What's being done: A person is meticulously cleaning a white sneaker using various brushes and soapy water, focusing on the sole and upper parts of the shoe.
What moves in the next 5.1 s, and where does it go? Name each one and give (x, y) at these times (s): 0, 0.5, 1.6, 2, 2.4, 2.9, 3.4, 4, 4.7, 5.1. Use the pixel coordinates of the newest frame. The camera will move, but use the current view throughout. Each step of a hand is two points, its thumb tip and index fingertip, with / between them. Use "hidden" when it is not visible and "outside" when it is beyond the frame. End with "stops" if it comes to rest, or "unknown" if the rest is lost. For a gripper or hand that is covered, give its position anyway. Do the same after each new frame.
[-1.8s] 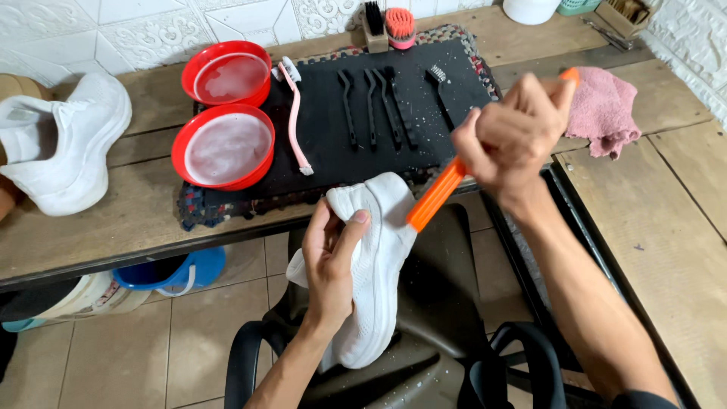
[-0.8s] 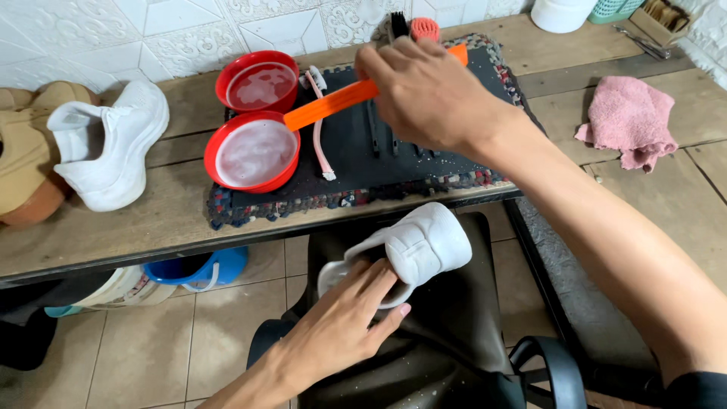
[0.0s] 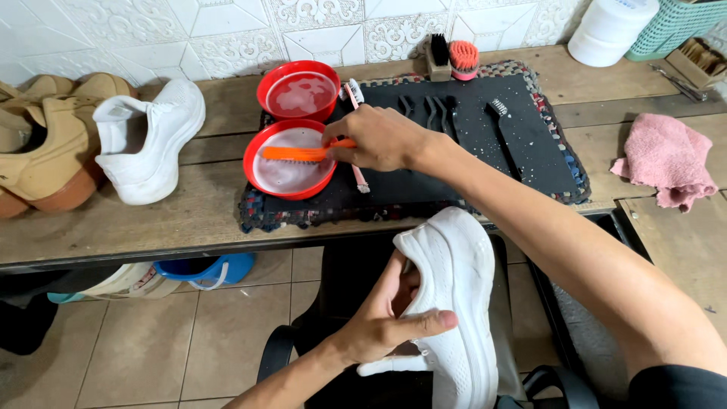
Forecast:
white sneaker: (457, 307) (433, 281) (449, 266) (453, 266) (445, 275) (443, 277) (443, 287) (435, 281) stops
long orange brush: (335, 152) (347, 130) (549, 178) (572, 136) (543, 175) (561, 167) (585, 167) (561, 199) (551, 131) (539, 122)
black brush with pale bristles: (504, 139) (504, 139) (504, 139) (504, 139) (504, 139) (504, 139) (504, 139) (504, 139) (504, 139) (522, 109)
left hand: (447, 314)/(440, 244) (405, 252)/(412, 223) (469, 195)/(457, 163) (467, 202)/(469, 207) (468, 217)/(461, 227) (445, 218)/(441, 188) (442, 223)/(432, 192) (420, 215)/(412, 187) (410, 215)/(409, 192) (409, 217)/(407, 195)
right hand: (327, 153)/(325, 147) (352, 141)/(345, 127) (500, 151)/(526, 186) (534, 110)/(559, 145) (515, 143)/(536, 172) (528, 140)/(546, 178) (550, 138)/(564, 179) (539, 147)/(554, 193) (542, 135)/(556, 135) (510, 121)/(520, 125)

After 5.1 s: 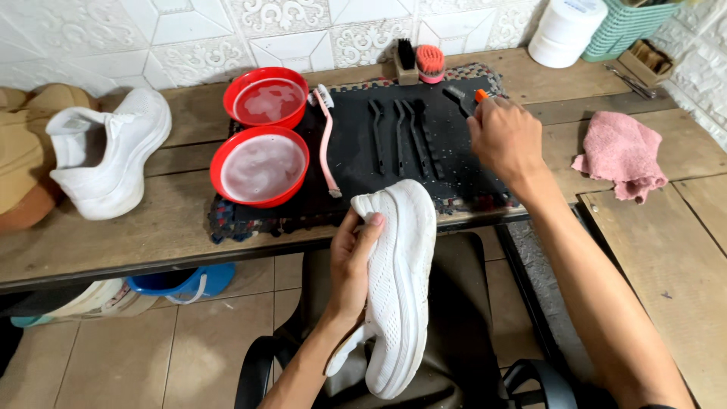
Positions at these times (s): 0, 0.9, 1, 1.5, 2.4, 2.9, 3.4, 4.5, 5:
white sneaker: (398, 284) (383, 294) (382, 293) (358, 284) (405, 284) (407, 280) (403, 279) (406, 281) (412, 278)
black brush with pale bristles: (468, 111) (250, 144) (243, 145) (279, 108) (538, 201) (528, 197) (524, 195) (523, 200) (530, 194)
left hand: (372, 221)/(371, 199) (356, 240)/(357, 215) (355, 241)/(357, 217) (342, 229)/(340, 215) (402, 227)/(402, 223) (400, 228)/(399, 212) (399, 227)/(399, 211) (401, 225)/(399, 207) (406, 219)/(405, 214)
right hand: (468, 123)/(478, 126) (292, 139)/(288, 133) (296, 148)/(289, 142) (368, 111)/(352, 110) (467, 221)/(482, 201) (466, 222)/(484, 207) (462, 218)/(483, 208) (462, 227)/(483, 215) (461, 223)/(480, 208)

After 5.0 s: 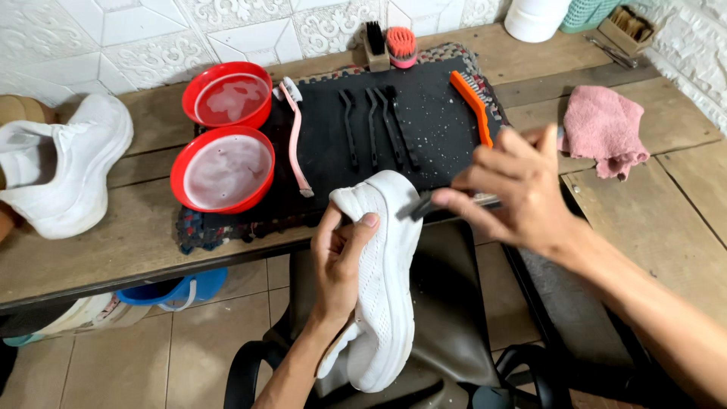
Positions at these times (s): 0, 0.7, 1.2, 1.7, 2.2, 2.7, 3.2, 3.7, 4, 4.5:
white sneaker: (382, 278) (384, 263) (385, 266) (383, 259) (381, 260) (385, 260) (387, 260) (389, 259) (379, 249) (361, 256)
black brush with pale bristles: (463, 200) (460, 209) (451, 222) (447, 234) (440, 249) (439, 244) (453, 206) (460, 199) (446, 219) (443, 221)
left hand: (372, 217)/(372, 211) (380, 200)/(377, 199) (380, 202)/(380, 197) (380, 198)/(377, 197) (391, 207)/(387, 209) (392, 205)/(386, 210) (391, 201)/(389, 200) (376, 199)/(373, 197) (365, 195)/(365, 184) (346, 192)/(349, 181)
right hand: (427, 218)/(449, 200) (428, 211)/(453, 194) (424, 221)/(450, 205) (419, 235)/(446, 219) (417, 251)/(439, 230) (414, 242)/(447, 226) (420, 216)/(453, 200) (423, 209)/(456, 198) (413, 221)/(441, 210) (407, 225)/(440, 212)

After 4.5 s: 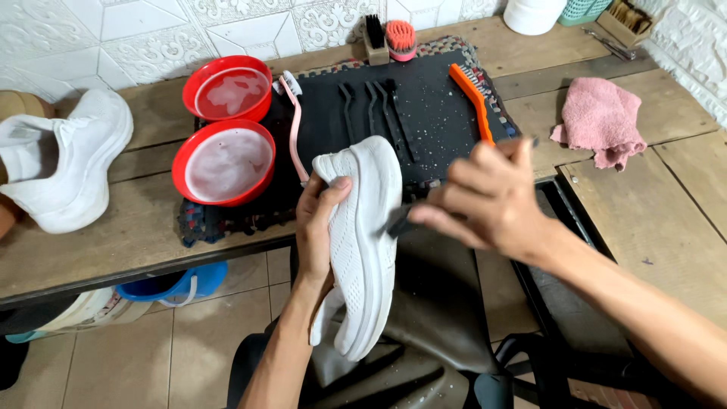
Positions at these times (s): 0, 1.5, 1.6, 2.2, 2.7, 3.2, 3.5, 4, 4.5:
white sneaker: (362, 244) (352, 260) (356, 259) (330, 245) (326, 245) (336, 255) (331, 253) (316, 250) (342, 247)
black brush with pale bristles: (443, 208) (334, 76) (299, 72) (245, 70) (240, 61) (237, 110) (250, 121) (282, 90) (407, 224)
left hand: (346, 181)/(349, 170) (332, 199)/(335, 196) (332, 200)/(334, 180) (309, 194)/(317, 184) (306, 194)/(311, 192) (291, 196)/(298, 186) (273, 202)/(281, 187) (262, 182)/(268, 170) (316, 185)/(318, 176)
right hand: (408, 213)/(440, 200) (357, 82)/(339, 65) (317, 70)/(301, 61) (251, 67)/(246, 60) (249, 61)/(243, 53) (244, 115)/(236, 110) (262, 120)/(253, 116) (309, 90)/(291, 89) (392, 236)/(405, 196)

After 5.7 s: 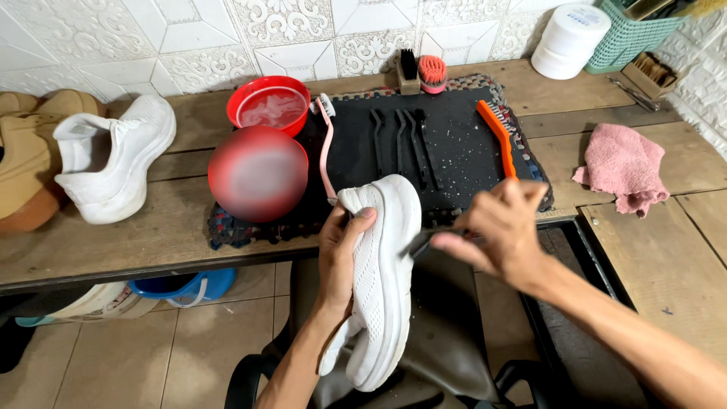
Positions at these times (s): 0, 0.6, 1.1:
black brush with pale bristles: (454, 235) (448, 245) (445, 255)

